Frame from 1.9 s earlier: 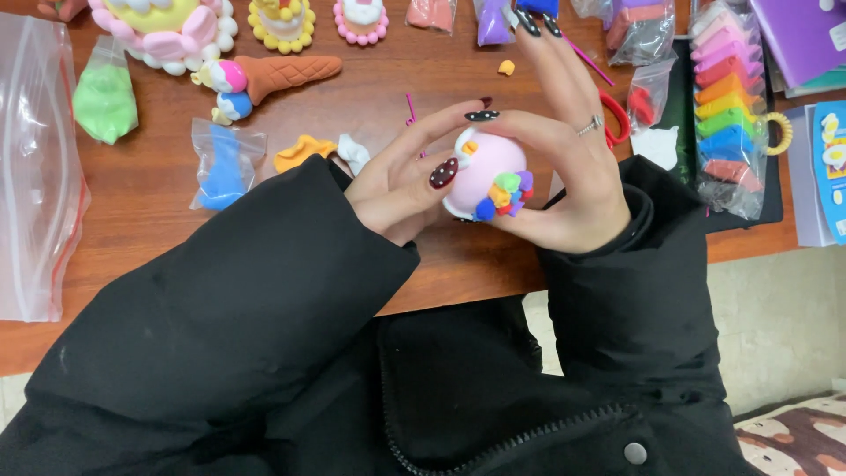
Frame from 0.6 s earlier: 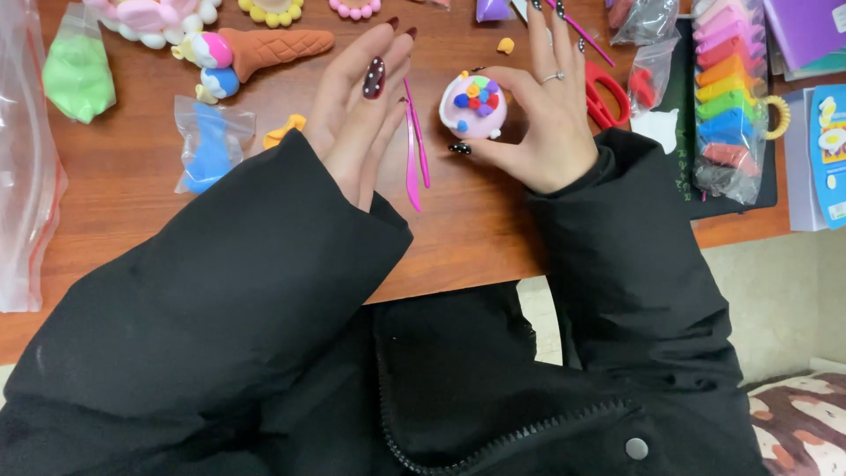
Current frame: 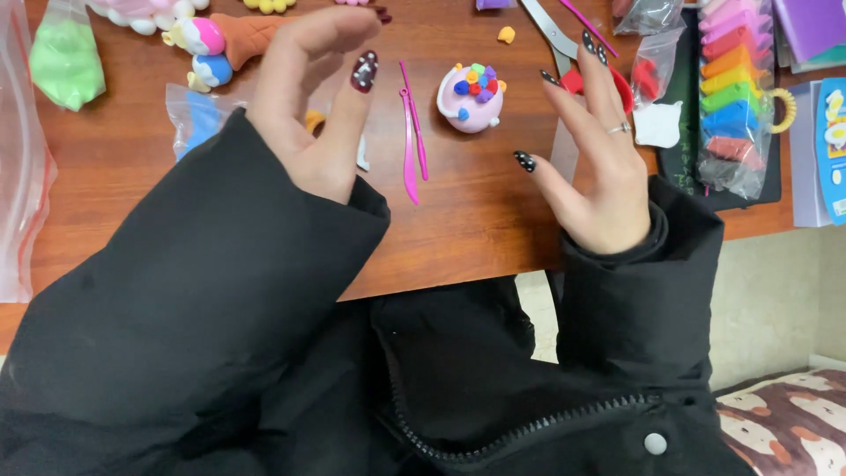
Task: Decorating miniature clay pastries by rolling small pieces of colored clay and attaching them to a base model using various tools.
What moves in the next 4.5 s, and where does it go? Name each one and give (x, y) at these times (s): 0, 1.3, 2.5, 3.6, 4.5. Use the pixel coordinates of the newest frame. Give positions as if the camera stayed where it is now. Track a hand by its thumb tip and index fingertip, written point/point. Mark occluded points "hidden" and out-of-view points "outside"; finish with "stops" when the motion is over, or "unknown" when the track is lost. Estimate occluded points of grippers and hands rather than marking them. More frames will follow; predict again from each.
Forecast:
lump of white clay: (362, 156) (428, 155) (338, 87) hidden hidden
large lump of orange clay: (313, 120) (313, 120) (379, 188) hidden (431, 10)
left hand: (357, 62)/(363, 21) (416, 162)/(430, 121) (399, 151)/(377, 121) (520, 35)/outside (335, 44)/(469, 9)
right hand: (527, 155)/(549, 81) (448, 163)/(440, 156) (547, 130)/(549, 86) (549, 137)/(554, 117) (444, 193)/(422, 150)

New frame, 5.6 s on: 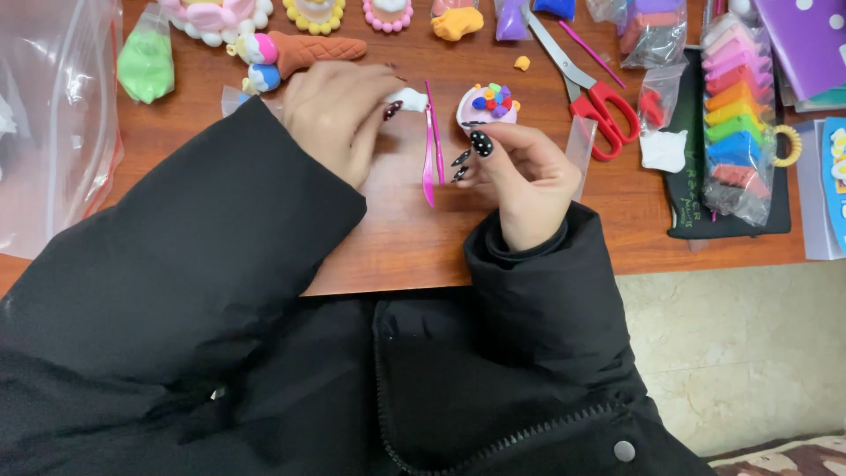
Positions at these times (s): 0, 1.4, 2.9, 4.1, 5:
pink clay dome cake with colorful flowers: (488, 110) (488, 110) (488, 110) (483, 112) (480, 77)
lump of white clay: (408, 99) (446, 143) hidden hidden hidden
left hand: (373, 105)/(394, 95) (424, 137)/(441, 129) (363, 34)/(476, 15) (350, 45)/(420, 36) (352, 48)/(445, 35)
right hand: (486, 139)/(487, 130) (503, 140)/(496, 159) (443, 173)/(421, 117) (476, 137)/(513, 37) (428, 178)/(416, 101)

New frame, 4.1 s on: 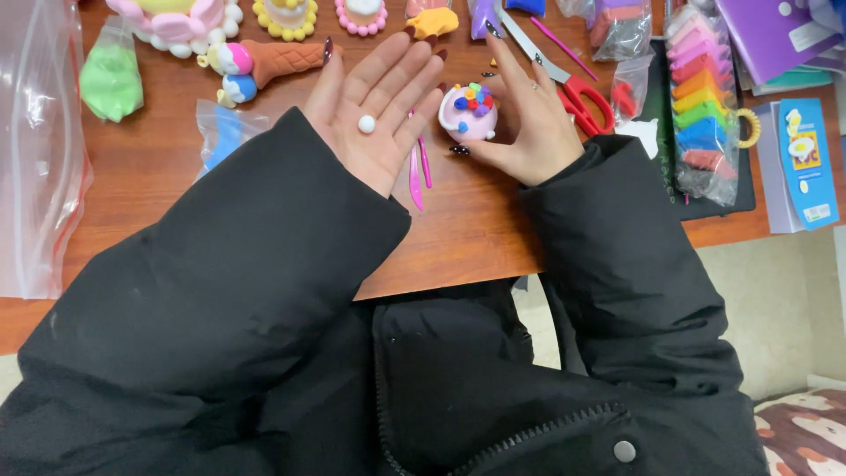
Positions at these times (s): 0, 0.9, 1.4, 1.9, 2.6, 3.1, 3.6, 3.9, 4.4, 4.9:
pink clay dome cake with colorful flowers: (468, 114) (463, 80) stops
small piece of white clay: (366, 124) hidden hidden hidden (420, 127) (497, 155) (477, 125) stops
clear plastic ruler: (560, 141) (560, 141) (560, 141) (560, 141) (560, 141) (560, 141) (560, 141) (564, 166) (578, 167) (568, 159)
left hand: (334, 55)/(403, 41) (337, 58)/(428, 40) (299, 38)/(421, 13) (334, 40)/(442, 30) (343, 53)/(459, 44) (347, 65)/(421, 45) (381, 88)/(431, 61) (472, 239)/(491, 213) (506, 191)/(524, 168) (505, 204)/(528, 160)
right hand: (461, 138)/(493, 38) (421, 184)/(404, 108) (435, 173)/(396, 127) (435, 174)/(387, 132) (442, 149)/(417, 114) (502, 149)/(495, 138) (570, 156)/(579, 119) (542, 209)/(553, 121) (557, 211)/(558, 112) (546, 202)/(557, 107)

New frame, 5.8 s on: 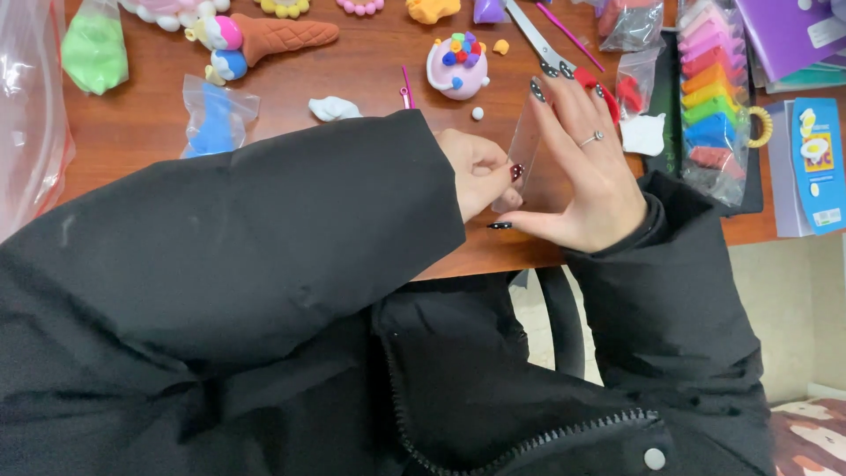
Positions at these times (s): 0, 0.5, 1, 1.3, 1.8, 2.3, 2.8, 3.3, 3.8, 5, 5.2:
small piece of white clay: (477, 114) (477, 114) (477, 114) (477, 114) (477, 114) (510, 130) (507, 86) (519, 91) (517, 100) (524, 94) (521, 110)
clear plastic ruler: (520, 156) (496, 148) (528, 120) (532, 111) (528, 132) (524, 112) (526, 80) (549, 36) (553, 56) (571, 40) (564, 69)
left hand: (502, 168)/(514, 198) (492, 172)/(486, 207) (442, 154)/(455, 157) (475, 152)/(480, 153) (470, 156)/(517, 85) (460, 111)/(483, 56) (451, 91)/(471, 41) (452, 88)/(470, 37) (453, 84)/(471, 36) (459, 85)/(478, 44) (458, 89)/(475, 47)
right hand: (496, 215)/(533, 97) (489, 204)/(529, 94) (504, 183)/(550, 93) (508, 177)/(557, 86) (502, 180)/(539, 95) (485, 186)/(510, 98) (481, 180)/(497, 96) (492, 164)/(516, 77) (502, 174)/(511, 91) (510, 169)/(521, 81) (510, 187)/(521, 98)

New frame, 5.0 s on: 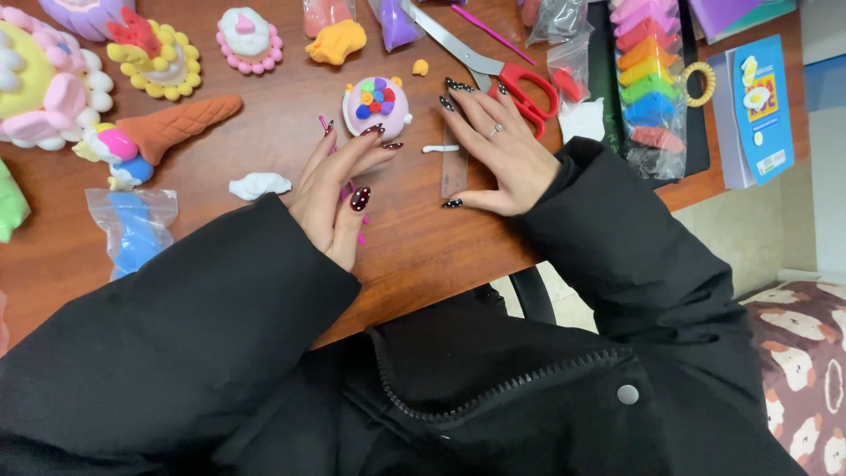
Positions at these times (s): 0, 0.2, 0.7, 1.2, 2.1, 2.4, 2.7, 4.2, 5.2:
small piece of white clay: (440, 148) (441, 165) (430, 164) (429, 154) (438, 174) (439, 169) (437, 180) (433, 166) (441, 189)
clear plastic ruler: (455, 159) (457, 185) (439, 196) (433, 172) (453, 185) (452, 167) (437, 186) (425, 164) (478, 159)
left hand: (362, 189)/(376, 132) (362, 190)/(373, 133) (361, 192)/(375, 135) (363, 194)/(376, 137) (358, 193)/(375, 142) (359, 193)/(377, 143) (362, 195)/(378, 141) (355, 204)/(375, 148) (352, 201)/(377, 153)
right hand: (446, 207)/(441, 116) (450, 224)/(444, 134) (432, 233)/(430, 139) (429, 225)/(424, 134) (447, 225)/(439, 129) (444, 213)/(445, 115) (432, 233)/(437, 124) (412, 218)/(443, 101) (473, 214)/(478, 109)

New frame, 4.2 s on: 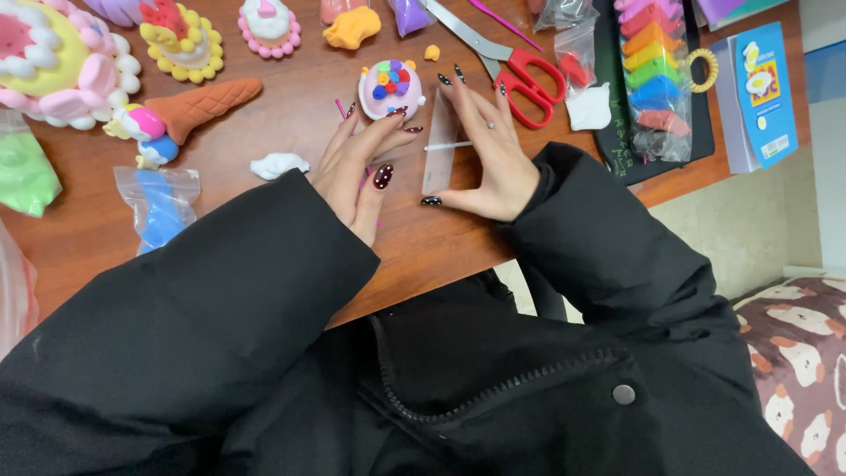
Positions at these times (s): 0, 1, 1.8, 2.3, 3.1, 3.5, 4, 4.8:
pink clay dome cake with colorful flowers: (391, 90) (391, 90) (391, 90) (391, 90) (391, 90) (395, 95) (399, 109) (384, 108)
small piece of white clay: (447, 145) (453, 170) (454, 172) (448, 153) (445, 124) (449, 118) (452, 113) (435, 144)
clear plastic ruler: (439, 144) (489, 141) (527, 86) stops
left hand: (378, 168)/(396, 118) (374, 168)/(397, 123) (358, 165)/(384, 142) (366, 177)/(385, 141) (405, 136)/(374, 35) (403, 119)/(388, 39) (417, 143)/(366, 37) (416, 150)/(325, 30)
right hand: (425, 198)/(457, 80) (485, 194)/(490, 91) (455, 174)/(460, 161) (456, 164)/(455, 139) (456, 136)/(447, 126) (458, 131)/(450, 119) (455, 127)/(455, 115) (431, 149)/(438, 138)

